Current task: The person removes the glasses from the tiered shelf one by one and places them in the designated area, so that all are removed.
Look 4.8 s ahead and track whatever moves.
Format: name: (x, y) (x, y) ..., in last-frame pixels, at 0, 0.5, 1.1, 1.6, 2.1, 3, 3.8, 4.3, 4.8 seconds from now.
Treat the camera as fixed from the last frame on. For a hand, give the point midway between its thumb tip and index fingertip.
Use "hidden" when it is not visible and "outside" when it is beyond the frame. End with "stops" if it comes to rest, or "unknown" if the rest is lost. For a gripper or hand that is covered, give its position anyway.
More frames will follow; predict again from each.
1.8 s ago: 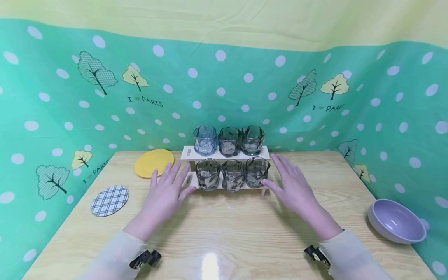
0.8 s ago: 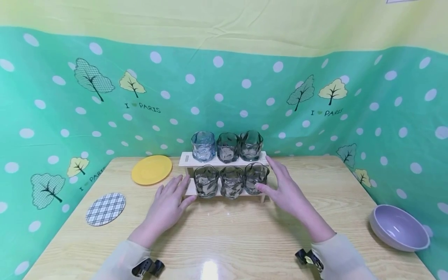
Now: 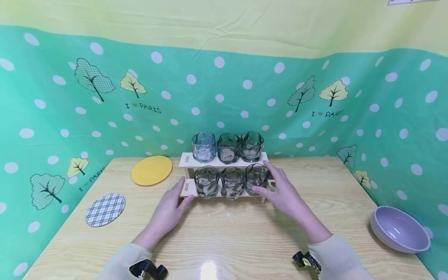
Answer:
smoky gray glass: (256, 179) (257, 179) (257, 180) (258, 179) (262, 177) (281, 167) (293, 162) (290, 167) (287, 173)
right hand: (258, 174) (254, 174) (255, 176) (257, 177) (262, 176) (282, 165) (294, 160) (292, 165) (289, 169)

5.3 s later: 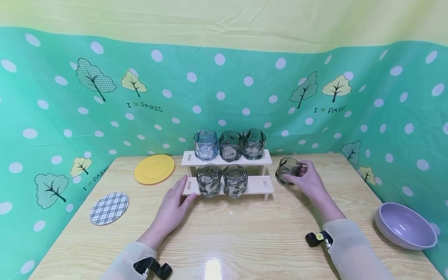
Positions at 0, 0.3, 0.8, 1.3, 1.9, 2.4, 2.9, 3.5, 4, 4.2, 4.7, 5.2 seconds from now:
right hand: (290, 169) (289, 171) (290, 169) (295, 154) (276, 153) (247, 161) (236, 171) (233, 177) stops

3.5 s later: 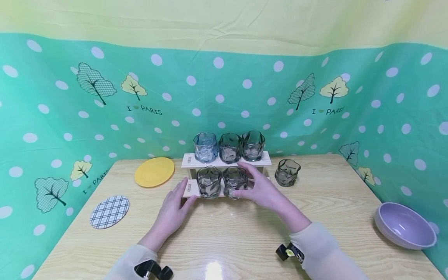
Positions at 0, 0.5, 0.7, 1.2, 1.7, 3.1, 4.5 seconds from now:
smoky gray glass: (235, 183) (235, 183) (235, 183) (236, 183) (236, 183) (273, 165) (316, 153)
right hand: (232, 178) (231, 179) (231, 179) (231, 179) (232, 179) (269, 161) (317, 148)

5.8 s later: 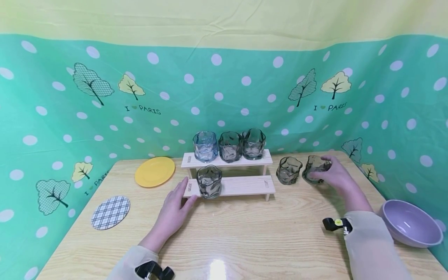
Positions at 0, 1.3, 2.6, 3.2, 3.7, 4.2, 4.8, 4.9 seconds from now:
right hand: (317, 166) (310, 168) (304, 142) (281, 145) (241, 161) (216, 169) (208, 175) (207, 176)

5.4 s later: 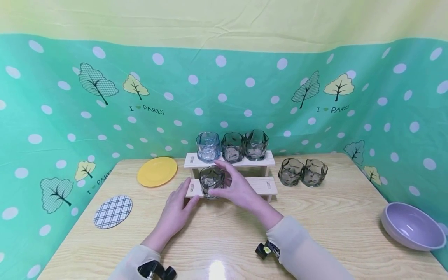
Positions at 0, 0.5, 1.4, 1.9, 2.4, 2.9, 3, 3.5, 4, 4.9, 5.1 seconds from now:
smoky gray glass: (211, 182) (211, 182) (213, 182) (216, 184) (226, 180) (247, 177) (252, 177) (279, 171) (311, 166) (346, 162) (346, 162)
right hand: (208, 176) (207, 178) (206, 179) (209, 181) (220, 179) (241, 174) (246, 173) (275, 166) (307, 158) (348, 155) (350, 156)

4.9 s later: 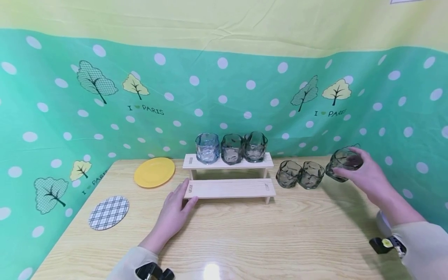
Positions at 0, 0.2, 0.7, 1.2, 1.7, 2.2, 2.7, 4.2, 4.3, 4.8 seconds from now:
smoky gray glass: (343, 164) (343, 165) (337, 173) (335, 176) stops
right hand: (345, 158) (346, 159) (340, 167) (337, 171) (335, 171) (334, 170) (336, 161) (272, 140) (268, 140) (258, 140)

